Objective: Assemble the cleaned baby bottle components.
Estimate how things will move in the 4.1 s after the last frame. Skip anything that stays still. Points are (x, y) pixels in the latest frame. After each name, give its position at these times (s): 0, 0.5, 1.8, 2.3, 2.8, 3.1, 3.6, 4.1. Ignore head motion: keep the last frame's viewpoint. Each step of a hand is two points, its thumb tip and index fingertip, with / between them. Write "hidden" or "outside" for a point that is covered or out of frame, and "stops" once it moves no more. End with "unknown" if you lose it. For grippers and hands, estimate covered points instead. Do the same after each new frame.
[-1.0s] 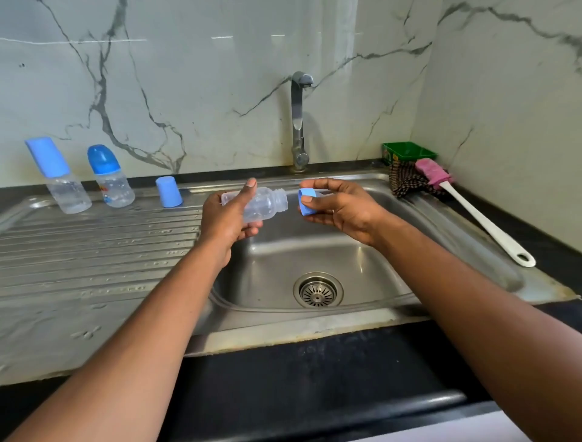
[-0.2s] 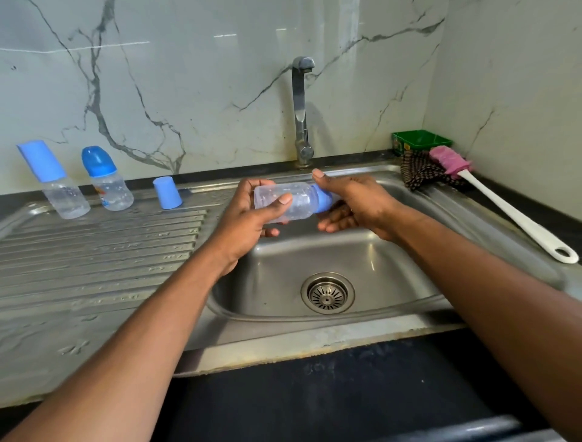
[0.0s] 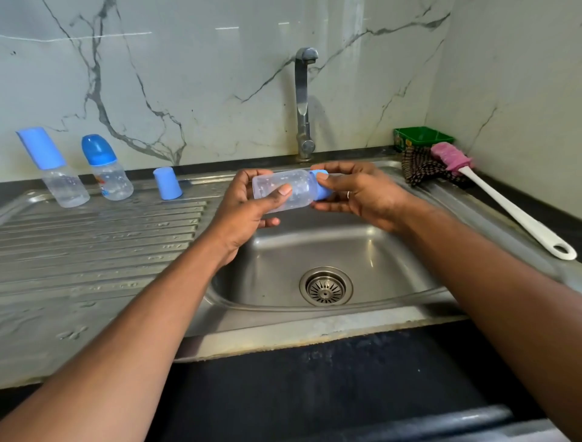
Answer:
clear baby bottle: (282, 190) (289, 192) (301, 201) (309, 213) (295, 207) (318, 187) (360, 188) (324, 211)
blue screw ring with teat: (320, 184) (328, 185) (308, 167) (286, 187) (271, 199) (298, 179) (347, 158) (293, 199)
light blue bottle cap: (167, 183) (167, 183) (167, 183) (167, 183) (209, 161) (234, 147) (297, 237) (250, 187)
left hand: (290, 190)/(273, 176) (299, 209)/(277, 178) (325, 225)/(306, 200) (240, 214)/(244, 200) (183, 179)/(170, 166) (234, 133)/(228, 138) (311, 245)/(308, 212) (244, 172)/(237, 180)
right hand: (317, 176)/(310, 176) (322, 171)/(319, 182) (303, 168)/(301, 166) (280, 205)/(301, 198) (269, 216)/(287, 194) (290, 194)/(313, 185) (340, 162)/(352, 182) (296, 209)/(316, 205)

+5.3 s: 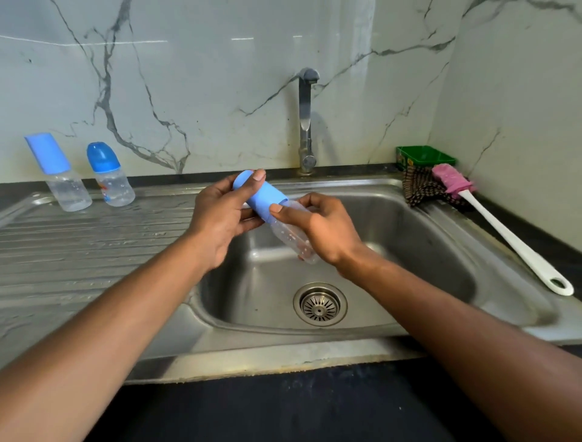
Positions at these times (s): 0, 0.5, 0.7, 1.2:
clear baby bottle: (296, 234) (219, 225) (165, 192) (145, 186)
light blue bottle cap: (258, 193) (190, 172) (140, 143) (122, 148)
left hand: (263, 174)/(262, 175) (165, 210)/(154, 200) (150, 221)/(140, 217) (151, 232)/(144, 219)
right hand: (271, 209)/(285, 216) (207, 217)/(217, 197) (145, 183)/(168, 166) (126, 180)/(148, 168)

